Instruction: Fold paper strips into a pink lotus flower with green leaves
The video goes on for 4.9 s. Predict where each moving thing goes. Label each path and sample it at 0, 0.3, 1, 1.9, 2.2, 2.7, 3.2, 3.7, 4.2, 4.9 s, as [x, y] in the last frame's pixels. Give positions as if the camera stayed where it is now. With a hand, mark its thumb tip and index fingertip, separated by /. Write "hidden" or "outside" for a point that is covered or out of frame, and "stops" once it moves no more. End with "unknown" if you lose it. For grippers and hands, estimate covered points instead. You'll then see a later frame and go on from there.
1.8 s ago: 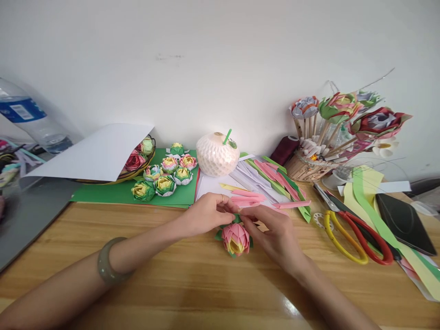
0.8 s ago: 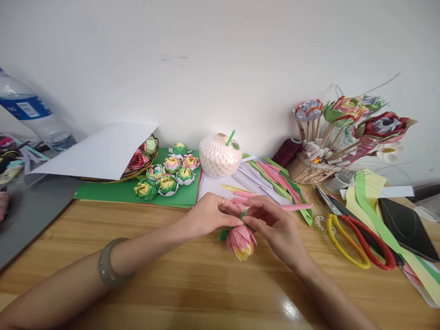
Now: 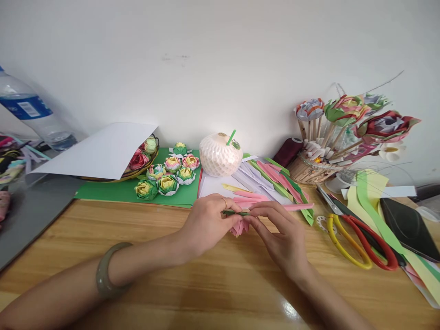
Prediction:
pink paper lotus with green leaves: [238, 223] [243, 234] [236, 239] [240, 234] [240, 234] [247, 217] [247, 209] [250, 219] [246, 222] [239, 196]
left hand: [241, 217]/[243, 221] [246, 216]/[238, 215] [238, 220]/[236, 218] [229, 192]/[229, 192] [229, 189]/[231, 195] [240, 195]/[243, 193] [244, 221]/[248, 203] [239, 201]/[240, 197] [224, 217]/[237, 208] [239, 201]/[236, 191]
right hand: [248, 216]/[248, 217] [246, 216]/[248, 217] [243, 219]/[245, 225] [265, 203]/[262, 207] [242, 244]/[241, 212] [250, 225]/[245, 196] [248, 220]/[251, 191] [253, 217]/[258, 184] [281, 188]/[267, 188] [272, 194]/[259, 195]

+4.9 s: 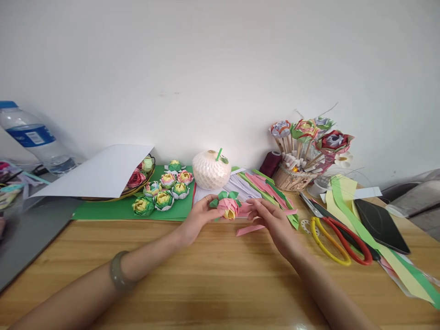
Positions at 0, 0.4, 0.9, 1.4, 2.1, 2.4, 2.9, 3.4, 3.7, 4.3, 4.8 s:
pink paper lotus with green leaves: [228, 205] [229, 208] [232, 218] [232, 218] [230, 214] [229, 214] [229, 218] [228, 213] [229, 214] [232, 222] [231, 221]
left hand: [227, 209]/[225, 201] [223, 203]/[229, 204] [237, 231]/[235, 213] [238, 231]/[236, 212] [227, 214]/[228, 205] [230, 219]/[230, 209] [230, 219]/[233, 211] [233, 224]/[232, 204] [229, 224]/[234, 206] [229, 231]/[238, 216] [228, 228]/[235, 216]
right hand: [255, 201]/[246, 203] [241, 217]/[239, 207] [245, 217]/[242, 212] [244, 216]/[239, 211] [252, 204]/[250, 202] [240, 215]/[239, 213] [240, 215]/[236, 214] [241, 215]/[243, 229] [242, 214]/[241, 223] [243, 219]/[245, 227] [244, 223]/[241, 227]

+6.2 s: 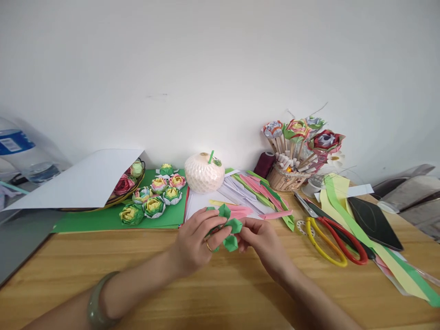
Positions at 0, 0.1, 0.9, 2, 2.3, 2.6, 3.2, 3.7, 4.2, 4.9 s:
pink paper lotus with green leaves: [228, 228] [228, 230] [226, 228] [224, 228] [221, 223] [224, 229] [224, 228] [223, 233] [222, 226] [223, 229]
left hand: [220, 231]/[231, 229] [221, 232]/[233, 232] [220, 231]/[229, 229] [220, 234]/[229, 228] [228, 233]/[225, 214] [228, 238]/[231, 222] [222, 219]/[225, 224] [219, 225]/[221, 230] [231, 244]/[229, 212] [233, 246]/[234, 217]
right hand: [232, 228]/[234, 238] [231, 229]/[233, 240] [237, 228]/[234, 234] [238, 227]/[237, 236] [245, 216]/[242, 217] [238, 221]/[234, 221] [243, 215]/[244, 221] [234, 230]/[237, 237] [235, 231]/[237, 240] [237, 232]/[234, 233]

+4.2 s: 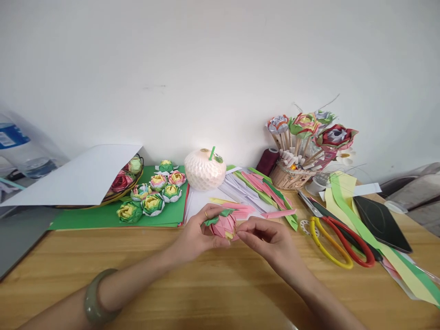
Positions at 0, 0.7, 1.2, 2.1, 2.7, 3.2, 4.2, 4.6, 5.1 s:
pink paper lotus with green leaves: [223, 225] [224, 229] [225, 232] [227, 239] [217, 224] [219, 227] [222, 231] [219, 222] [219, 229]
left hand: [233, 245]/[230, 211] [234, 247]/[236, 217] [233, 252]/[231, 223] [235, 259]/[234, 241] [227, 234]/[220, 215] [222, 229]/[220, 216] [217, 227]/[224, 224] [219, 226]/[220, 214] [218, 227]/[223, 221]
right hand: [237, 231]/[238, 241] [238, 233]/[235, 234] [239, 236]/[228, 229] [242, 232]/[234, 232] [233, 229]/[232, 239] [233, 230]/[231, 239] [231, 233]/[231, 243] [233, 230]/[230, 236] [231, 231]/[228, 239]

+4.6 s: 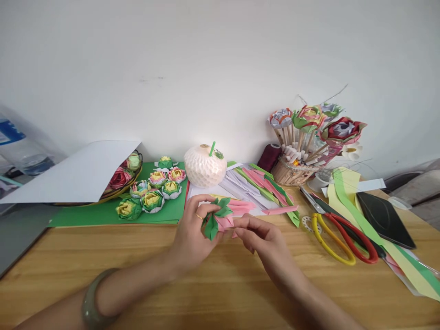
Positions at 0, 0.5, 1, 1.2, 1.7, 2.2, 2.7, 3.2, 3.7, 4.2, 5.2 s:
pink paper lotus with green leaves: [220, 219] [220, 227] [218, 226] [219, 227] [220, 227] [222, 223] [224, 230] [227, 234] [227, 235] [225, 227] [221, 217]
left hand: [219, 223]/[220, 211] [219, 224]/[224, 218] [219, 222]/[221, 217] [218, 224]/[223, 220] [216, 224]/[222, 221] [230, 234]/[227, 215] [235, 241]/[232, 222] [229, 235]/[233, 221] [229, 237]/[232, 223] [228, 227]/[227, 213] [218, 223]/[227, 208]
right hand: [234, 227]/[231, 233] [232, 229]/[229, 236] [231, 227]/[233, 237] [229, 229]/[235, 239] [227, 229]/[233, 239] [240, 221]/[233, 213] [236, 224]/[234, 231] [241, 213]/[245, 221] [237, 220]/[234, 215] [236, 230]/[232, 225] [234, 225]/[231, 228]

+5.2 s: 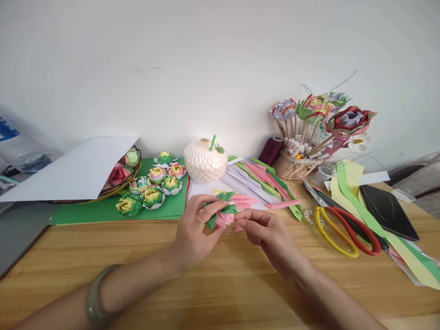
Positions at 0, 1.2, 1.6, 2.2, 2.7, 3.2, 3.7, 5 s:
left hand: [220, 219]/[229, 204] [222, 217]/[232, 209] [218, 216]/[230, 208] [219, 216]/[233, 212] [217, 213]/[232, 209] [221, 216]/[231, 210] [215, 216]/[230, 208] [224, 223]/[227, 206]
right hand: [237, 220]/[233, 223] [235, 226]/[237, 234] [237, 225]/[235, 231] [235, 228]/[235, 233] [236, 222]/[233, 227] [234, 225]/[233, 229] [232, 222]/[231, 230] [240, 213]/[236, 228]

